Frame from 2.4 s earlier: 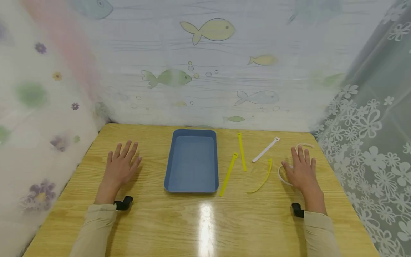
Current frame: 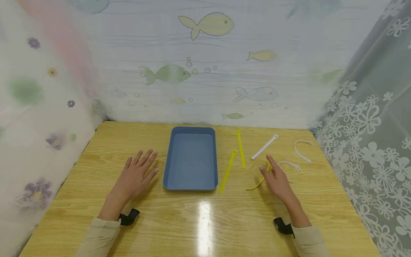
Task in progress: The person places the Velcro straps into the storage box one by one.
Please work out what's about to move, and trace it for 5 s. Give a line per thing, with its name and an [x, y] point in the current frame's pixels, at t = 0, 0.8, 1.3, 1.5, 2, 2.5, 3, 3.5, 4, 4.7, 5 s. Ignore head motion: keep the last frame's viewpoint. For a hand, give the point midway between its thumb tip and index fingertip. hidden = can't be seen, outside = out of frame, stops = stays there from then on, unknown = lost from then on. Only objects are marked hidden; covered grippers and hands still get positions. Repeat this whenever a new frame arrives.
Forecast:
right hand: [262, 161] [265, 171] stops

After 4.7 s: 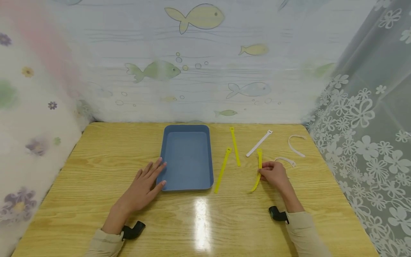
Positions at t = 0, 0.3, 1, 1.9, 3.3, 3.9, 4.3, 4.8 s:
yellow Velcro strap: [259, 173] [259, 176] [250, 180] [228, 185] [199, 184] [198, 176] [197, 170] [194, 159]
right hand: [257, 169] [257, 169] [247, 170] [227, 177] [197, 178] [195, 171] [194, 165] [191, 153]

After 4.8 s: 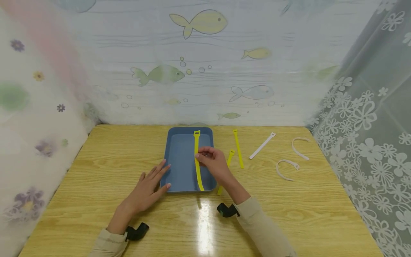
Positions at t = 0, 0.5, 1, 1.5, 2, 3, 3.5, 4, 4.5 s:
yellow Velcro strap: [197, 161] [189, 149] [183, 137] [179, 137] [179, 140] [183, 144] [182, 144] stops
right hand: [194, 155] [188, 145] [181, 135] [178, 136] [177, 139] [181, 141] [180, 143] stops

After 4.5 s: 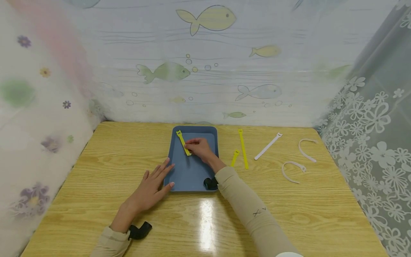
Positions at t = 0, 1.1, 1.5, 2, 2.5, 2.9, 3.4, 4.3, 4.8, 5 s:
yellow Velcro strap: [184, 144] [183, 148] [182, 154] stops
yellow Velcro strap: [233, 163] [233, 163] [233, 163] [233, 163] [233, 163] [233, 163] [233, 163] [233, 163] [238, 180] [239, 179]
right hand: [183, 145] [182, 145] [183, 145] [182, 143] [183, 145] [196, 135] [222, 135] [232, 163] [232, 167] [231, 167]

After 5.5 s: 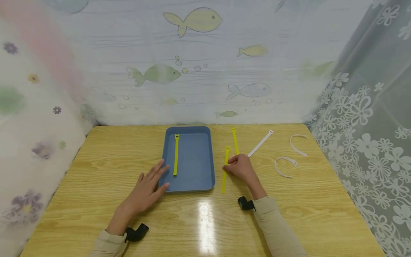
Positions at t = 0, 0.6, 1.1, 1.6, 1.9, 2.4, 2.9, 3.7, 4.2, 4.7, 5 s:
yellow Velcro strap: [225, 170] [223, 169] [227, 170] [226, 172] [226, 172] [227, 172] [230, 172] [227, 170] [224, 171] [220, 171] [217, 170]

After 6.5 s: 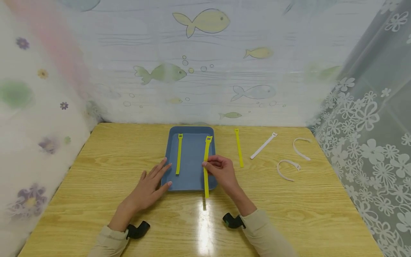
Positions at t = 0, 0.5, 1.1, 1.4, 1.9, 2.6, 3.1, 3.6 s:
yellow Velcro strap: [205, 166] [199, 165] [192, 162] [188, 159] [184, 153] [186, 146] [183, 143] [187, 137]
right hand: [202, 163] [196, 162] [190, 159] [186, 155] [182, 150] [183, 144] [181, 140] [184, 136]

